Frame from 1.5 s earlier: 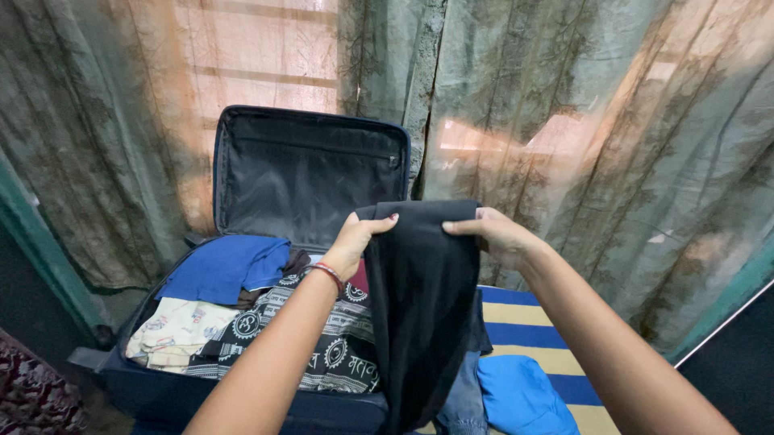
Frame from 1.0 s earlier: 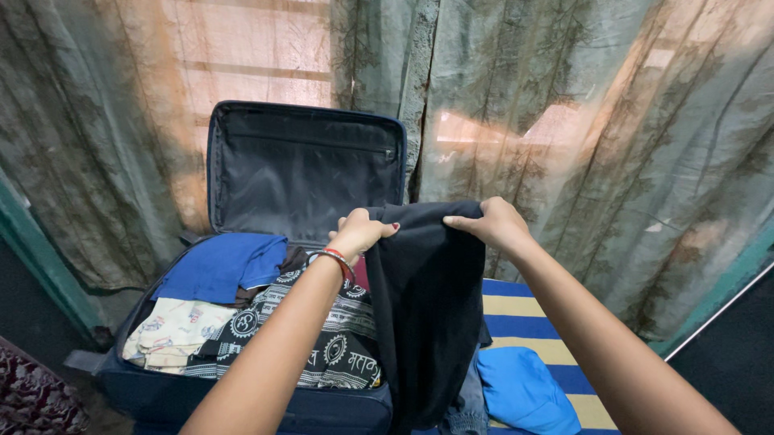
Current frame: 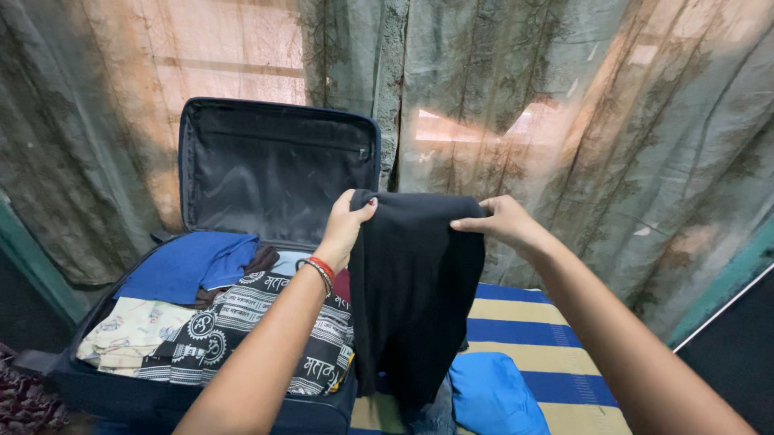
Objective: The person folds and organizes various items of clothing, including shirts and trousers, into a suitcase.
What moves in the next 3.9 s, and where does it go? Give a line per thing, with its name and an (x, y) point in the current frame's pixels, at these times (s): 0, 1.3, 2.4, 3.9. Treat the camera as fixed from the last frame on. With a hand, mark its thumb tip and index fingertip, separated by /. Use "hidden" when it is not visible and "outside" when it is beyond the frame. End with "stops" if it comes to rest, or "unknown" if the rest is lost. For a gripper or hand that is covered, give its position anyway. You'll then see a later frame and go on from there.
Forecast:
black garment: (414, 288) (410, 274) (413, 301) (405, 304)
left hand: (376, 201)/(375, 200) (366, 203)/(387, 208) (368, 250)/(360, 246) (382, 241)/(377, 208)
right hand: (457, 228)/(463, 223) (472, 201)/(460, 206) (454, 257)/(452, 216) (441, 275)/(430, 269)

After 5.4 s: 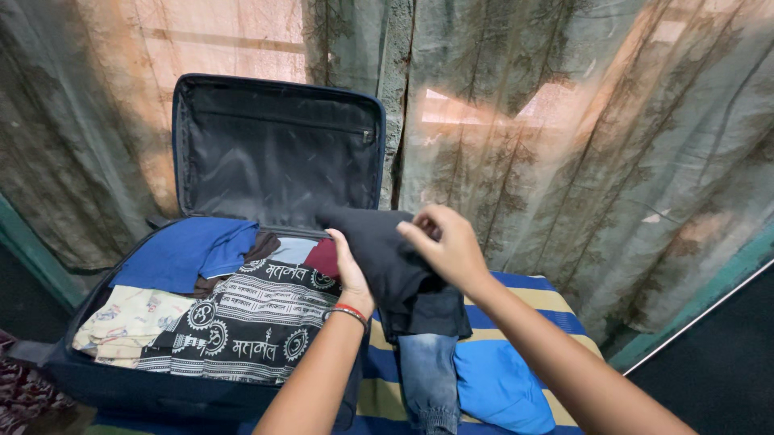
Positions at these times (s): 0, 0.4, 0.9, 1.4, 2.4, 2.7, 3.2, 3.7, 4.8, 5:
black garment: (385, 254) (366, 251) (345, 243) (366, 241) (428, 268) (470, 263) (516, 296) (508, 317) (520, 314) (517, 316)
left hand: (329, 226)/(378, 220) (303, 229)/(349, 225) (313, 219)/(337, 216) (319, 211)/(341, 208) (373, 231)/(377, 224) (411, 239)/(412, 232) (461, 275)/(464, 276) (460, 299)/(460, 300) (517, 334)/(497, 303) (516, 343)/(491, 310)
right hand: (405, 231)/(419, 228) (417, 267)/(389, 232) (385, 279)/(374, 260) (396, 253)/(387, 251) (471, 276)/(472, 254) (522, 263)/(510, 251) (558, 277)/(558, 276) (549, 298)/(546, 299) (523, 341)/(528, 312) (524, 351)/(527, 314)

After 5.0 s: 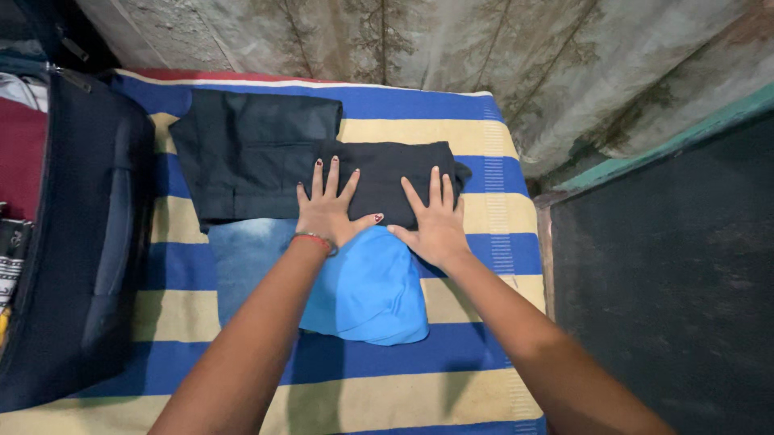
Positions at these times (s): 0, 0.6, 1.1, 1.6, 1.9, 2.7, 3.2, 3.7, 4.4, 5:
black garment: (387, 181) (372, 201) stops
maroon trousers: (21, 157) (21, 157) (21, 157) (65, 144) (71, 140) outside outside outside outside (44, 184)
left hand: (379, 221)/(355, 170) (351, 196)/(336, 150) (158, 133)/(135, 65) (6, 139)/outside (31, 150)/(12, 118) outside outside outside outside outside
right hand: (389, 232)/(404, 178) (378, 185)/(414, 145) (224, 118)/(282, 85) (16, 163)/(65, 143) (49, 171)/(83, 145) (56, 111)/(107, 119) outside outside outside (69, 233)/(41, 155)

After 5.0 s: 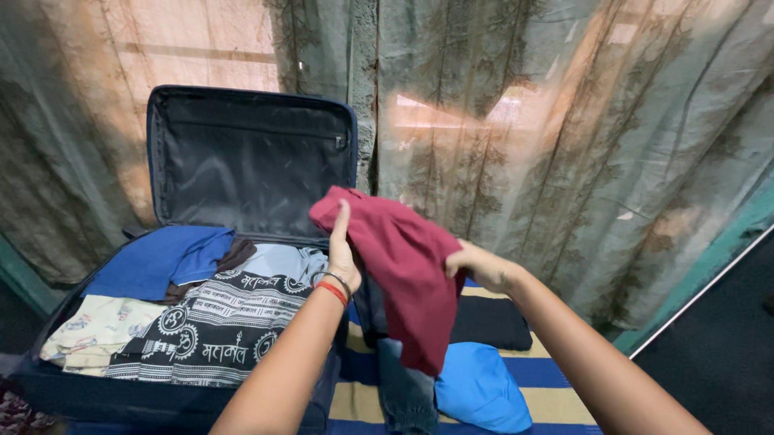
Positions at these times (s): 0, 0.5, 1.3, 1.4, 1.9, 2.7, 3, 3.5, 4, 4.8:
maroon trousers: (405, 266) (400, 294) (405, 287) (407, 291) (404, 291) (412, 288) (411, 281) (403, 285) (391, 265) (367, 268)
left hand: (342, 207)/(366, 208) (416, 255)/(415, 225) (405, 210)/(405, 205) (414, 211)/(414, 202) (388, 201)/(387, 198) (382, 211)/(384, 207) (392, 195)/(375, 178) (387, 189)/(362, 164) (367, 172)/(362, 162) (344, 198)/(363, 207)
right hand: (447, 270)/(425, 251) (422, 225)/(412, 219) (432, 197)/(422, 192) (423, 193)/(415, 183) (410, 214)/(411, 203) (445, 191)/(439, 182) (443, 184)/(456, 182) (424, 198)/(420, 174) (395, 215)/(391, 206) (386, 218)/(396, 231)

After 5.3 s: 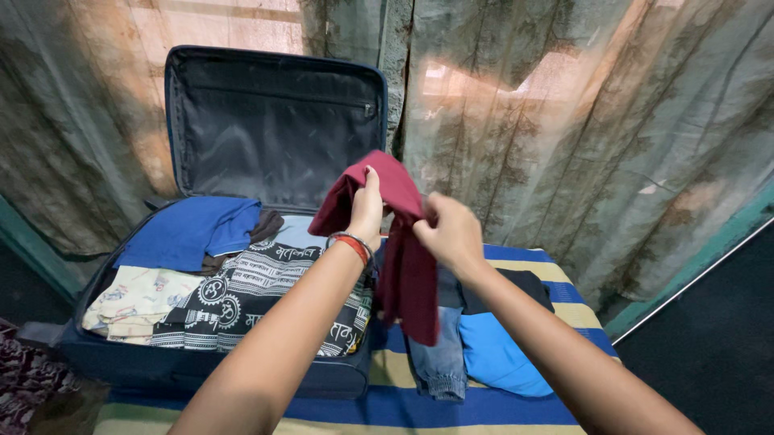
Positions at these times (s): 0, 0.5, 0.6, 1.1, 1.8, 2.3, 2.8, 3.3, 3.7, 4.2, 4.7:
maroon trousers: (402, 230) (399, 233) (401, 238) (400, 254) (393, 243) (384, 250) (384, 247) (399, 190) (398, 208) (400, 218) (422, 215)
left hand: (368, 167)/(393, 189) (360, 160)/(386, 171) (356, 153)/(387, 166) (364, 163)/(384, 191) (381, 188)/(381, 178) (356, 174)/(361, 171) (352, 169)/(343, 172) (377, 188)/(393, 206) (375, 192)/(381, 191) (391, 204)/(376, 183) (412, 202)/(400, 181)
right hand: (421, 222)/(431, 216) (438, 184)/(440, 182) (429, 191)/(427, 199) (421, 198)/(414, 191) (418, 181)/(413, 176) (398, 233)/(393, 218) (396, 212)/(394, 204) (413, 175)/(401, 169) (422, 202)/(408, 196) (427, 205)/(428, 215) (454, 211)/(443, 219)

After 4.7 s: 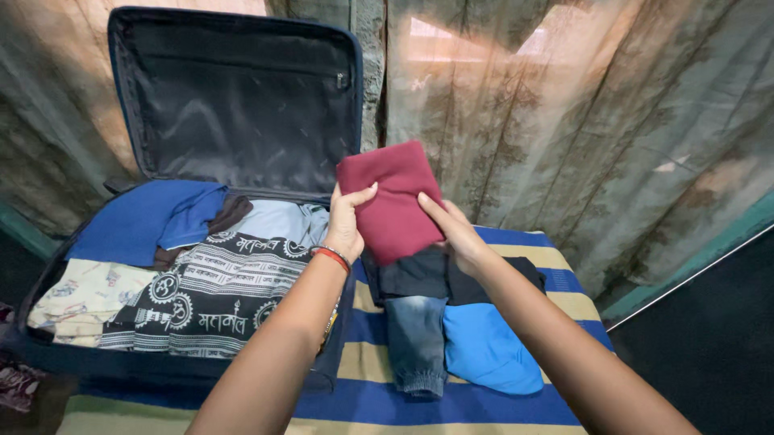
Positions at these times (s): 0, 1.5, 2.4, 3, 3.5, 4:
maroon trousers: (391, 203) (430, 267) (426, 270) stops
left hand: (375, 189)/(365, 164) (420, 242)/(423, 242) (415, 252)/(396, 231) (437, 274)/(428, 245) (436, 262)/(426, 247) (376, 225)/(369, 216)
right hand: (425, 199)/(418, 206) (474, 235)/(447, 248) (456, 263)/(463, 254) (441, 273)/(441, 250) (440, 276)/(443, 238) (396, 239)/(414, 218)

